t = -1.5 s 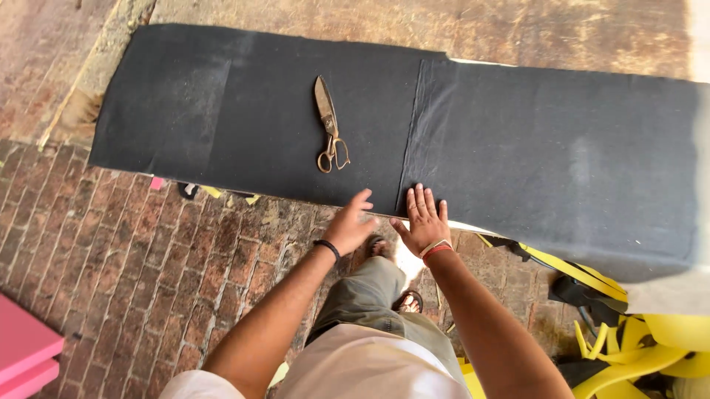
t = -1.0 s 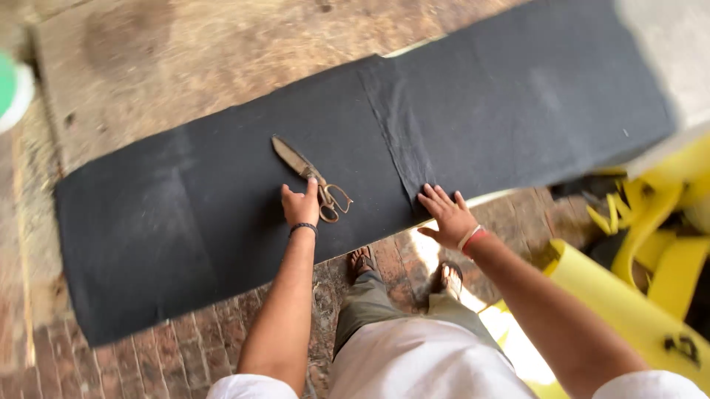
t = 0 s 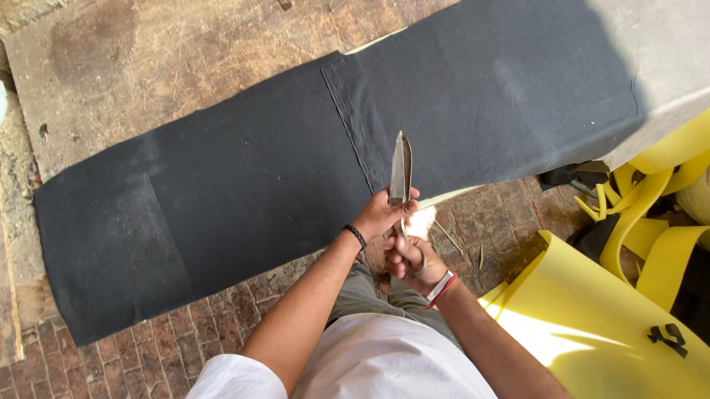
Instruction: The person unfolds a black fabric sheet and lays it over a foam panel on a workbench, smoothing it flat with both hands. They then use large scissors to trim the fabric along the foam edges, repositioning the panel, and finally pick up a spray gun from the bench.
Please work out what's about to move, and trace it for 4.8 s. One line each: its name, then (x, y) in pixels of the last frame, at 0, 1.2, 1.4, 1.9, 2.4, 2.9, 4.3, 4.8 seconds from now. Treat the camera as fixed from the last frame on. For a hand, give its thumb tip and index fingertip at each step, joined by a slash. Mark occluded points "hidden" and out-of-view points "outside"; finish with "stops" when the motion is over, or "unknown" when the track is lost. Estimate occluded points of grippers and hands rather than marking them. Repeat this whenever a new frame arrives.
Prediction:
large metal scissors: (399, 199) (451, 245) (445, 249) (435, 259) (413, 231) (389, 178) (369, 91) (357, 184)
narrow black fabric strip: hidden hidden hidden hidden hidden hidden (305, 179) (299, 328)
left hand: (414, 205)/(412, 189) (377, 173)/(355, 165) (382, 172)/(371, 170) (391, 187)/(386, 177) (385, 200)/(384, 195) (382, 206)/(383, 204) (307, 227)/(304, 224) (288, 351)/(288, 350)
right hand: (398, 241)/(387, 245) (456, 275)/(462, 291) (451, 276)/(457, 292) (446, 293)/(453, 303) (414, 257)/(420, 268) (387, 195)/(396, 212) (373, 118)/(389, 129) (375, 197)/(392, 196)

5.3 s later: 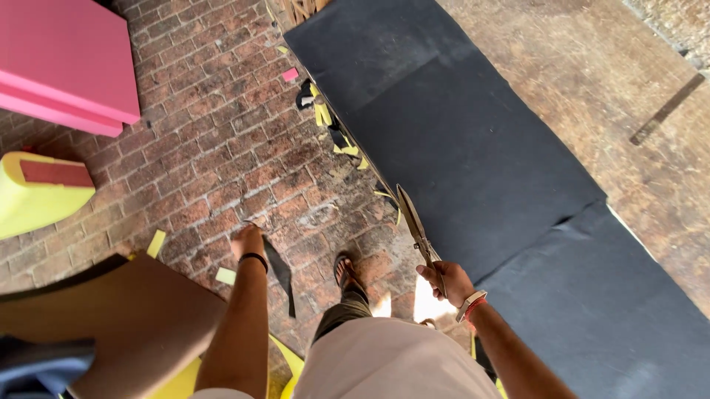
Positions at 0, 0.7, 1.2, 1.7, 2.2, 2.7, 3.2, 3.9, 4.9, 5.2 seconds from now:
large metal scissors: (423, 243) (348, 132) (339, 91) (291, 121) (263, 108) (289, 85) (354, 30) (320, 101) outside outside
narrow black fabric strip: hidden hidden hidden hidden hidden hidden (333, 50) (328, 15) (302, 349) outside
left hand: (257, 226)/(258, 230) (273, 141)/(275, 139) (298, 61)/(294, 65) (308, 74)/(304, 78) (305, 78)/(311, 74) (294, 75)/(294, 69) (277, 60)/(281, 54) (288, 50)/(287, 56) (317, 342)/(312, 360) outside
right hand: (418, 265)/(429, 282) (341, 148)/(348, 164) (327, 106)/(328, 122) (268, 121)/(264, 137) (240, 107)/(239, 118) (274, 83)/(266, 97) (343, 28)/(334, 46) (303, 97)/(289, 108) outside/(181, 396) outside

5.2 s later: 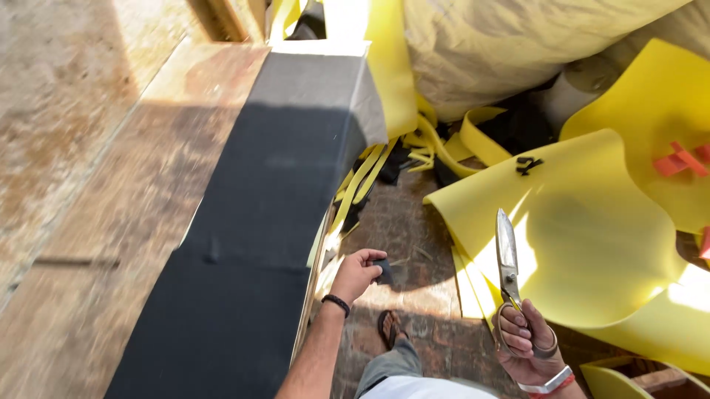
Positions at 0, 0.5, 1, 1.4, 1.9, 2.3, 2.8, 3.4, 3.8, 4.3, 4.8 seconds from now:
large metal scissors: (509, 282) (477, 89) outside outside outside outside outside outside outside (317, 23) (313, 101)
narrow black fabric strip: (383, 269) (389, 163) (350, 69) (311, 57) (339, 143) (396, 124) hidden hidden hidden hidden hidden
wide tapered black fabric offcut: hidden hidden hidden hidden hidden hidden hidden hidden (349, 110) (358, 124) (413, 177)
left hand: (381, 269)/(387, 256) (385, 156)/(394, 150) (335, 74)/(336, 72) (291, 78)/(290, 65) (356, 140)/(353, 150) (352, 88)/(346, 111) (353, 94)/(350, 95) (357, 83)/(353, 85) (363, 81)/(360, 83) (380, 83)/(378, 85) (439, 129)/(437, 129)
right hand: (526, 298)/(522, 322) (489, 177)/(487, 193) (415, 74)/(425, 83) (363, 45)/(376, 49) (337, 60)/(342, 60) (358, 42)/(362, 49) (361, 40)/(361, 38) (349, 61)/(351, 63) (342, 85)/(341, 78) (324, 146)/(324, 138) (313, 205)/(311, 194)

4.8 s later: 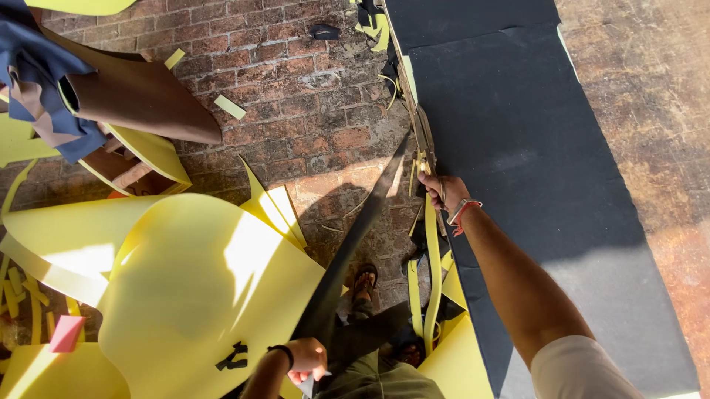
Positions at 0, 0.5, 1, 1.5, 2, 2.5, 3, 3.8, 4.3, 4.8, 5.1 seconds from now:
large metal scissors: (426, 161) (446, 101) outside outside stops
foam panel covered in black fabric: (488, 72) (488, 72) (488, 72) (488, 72) (488, 72) (488, 72) (487, 57) (488, 37) outside outside outside
wide tapered black fabric offcut: (331, 288) (212, 271) hidden hidden hidden hidden hidden hidden hidden hidden hidden
left hand: (313, 371)/(317, 372) (176, 232)/(155, 239) (368, 94)/(368, 85) (428, 51)/(432, 48) (438, 38)/(458, 26) (434, 45)/(458, 30) (405, 49)/(426, 31) outside unknown
right hand: (419, 174)/(430, 191) (445, 182)/(445, 196) (567, 80)/(562, 98) (586, 76)/(605, 69) (467, 110)/(497, 118) (471, 109)/(497, 119) (530, 63)/(573, 61) (543, 53)/(555, 81) outside outside outside

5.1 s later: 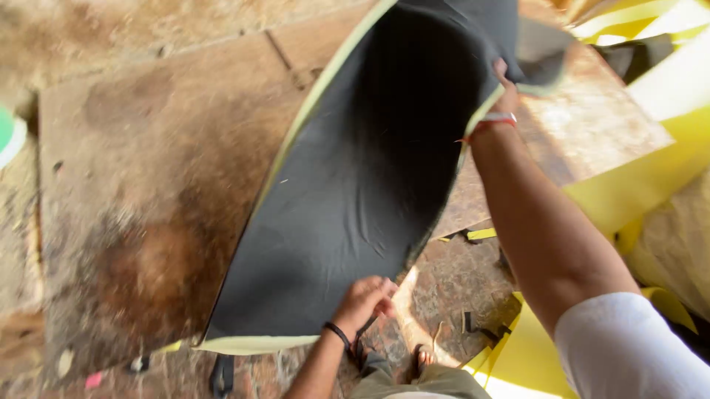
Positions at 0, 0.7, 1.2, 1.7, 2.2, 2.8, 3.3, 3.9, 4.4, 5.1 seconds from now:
large metal scissors: (350, 64) (350, 64) (350, 64) (350, 64) (350, 64) (350, 64) (350, 64) (350, 64) (389, 49) (579, 87)
foam panel covered in black fabric: (383, 144) (380, 155) (387, 178) (370, 177) (370, 147) (354, 201) (346, 204) (365, 207) stops
left hand: (392, 275)/(400, 284) (473, 284)/(444, 278) (327, 384)/(329, 358) outside (103, 222)/(59, 215) (186, 307)/(160, 334) (273, 288)/(266, 303) (379, 199)/(353, 183) (357, 102)/(317, 108) (483, 164)/(481, 171)
right hand: (498, 56)/(465, 55) (415, 132)/(390, 135) (469, 143)/(451, 148) (462, 128)/(456, 127) (534, 121)/(534, 119) (459, 226)/(459, 232) (481, 228)/(482, 231) (497, 202)/(497, 196) (505, 213)/(507, 185) (525, 194)/(512, 194)

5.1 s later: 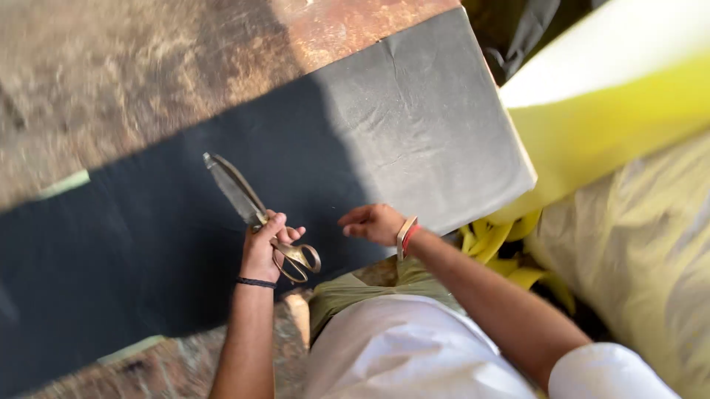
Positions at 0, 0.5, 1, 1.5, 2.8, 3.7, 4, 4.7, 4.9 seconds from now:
large metal scissors: (262, 223) (383, 245) (510, 198) (584, 147) (520, 174) (396, 243) (378, 244) (377, 235) (353, 245)
long thin black fabric strip: hidden hidden hidden hidden hidden (421, 230) (409, 236) (349, 248) (348, 249)
left hand: (280, 216)/(279, 224) (401, 229)/(399, 230) (439, 237)/(426, 227) (486, 176)/(490, 180) (499, 189)/(498, 196) (522, 232)/(507, 236) (495, 250)/(461, 248) (334, 243)/(338, 243) (338, 246)/(342, 248)
right hand: (350, 237)/(344, 229) (394, 282)/(394, 280) (521, 220)/(522, 225) (615, 156)/(615, 153) (546, 170)/(553, 162) (399, 234)/(416, 218) (393, 234)/(408, 223) (407, 228)/(420, 218) (386, 236)/(398, 224)

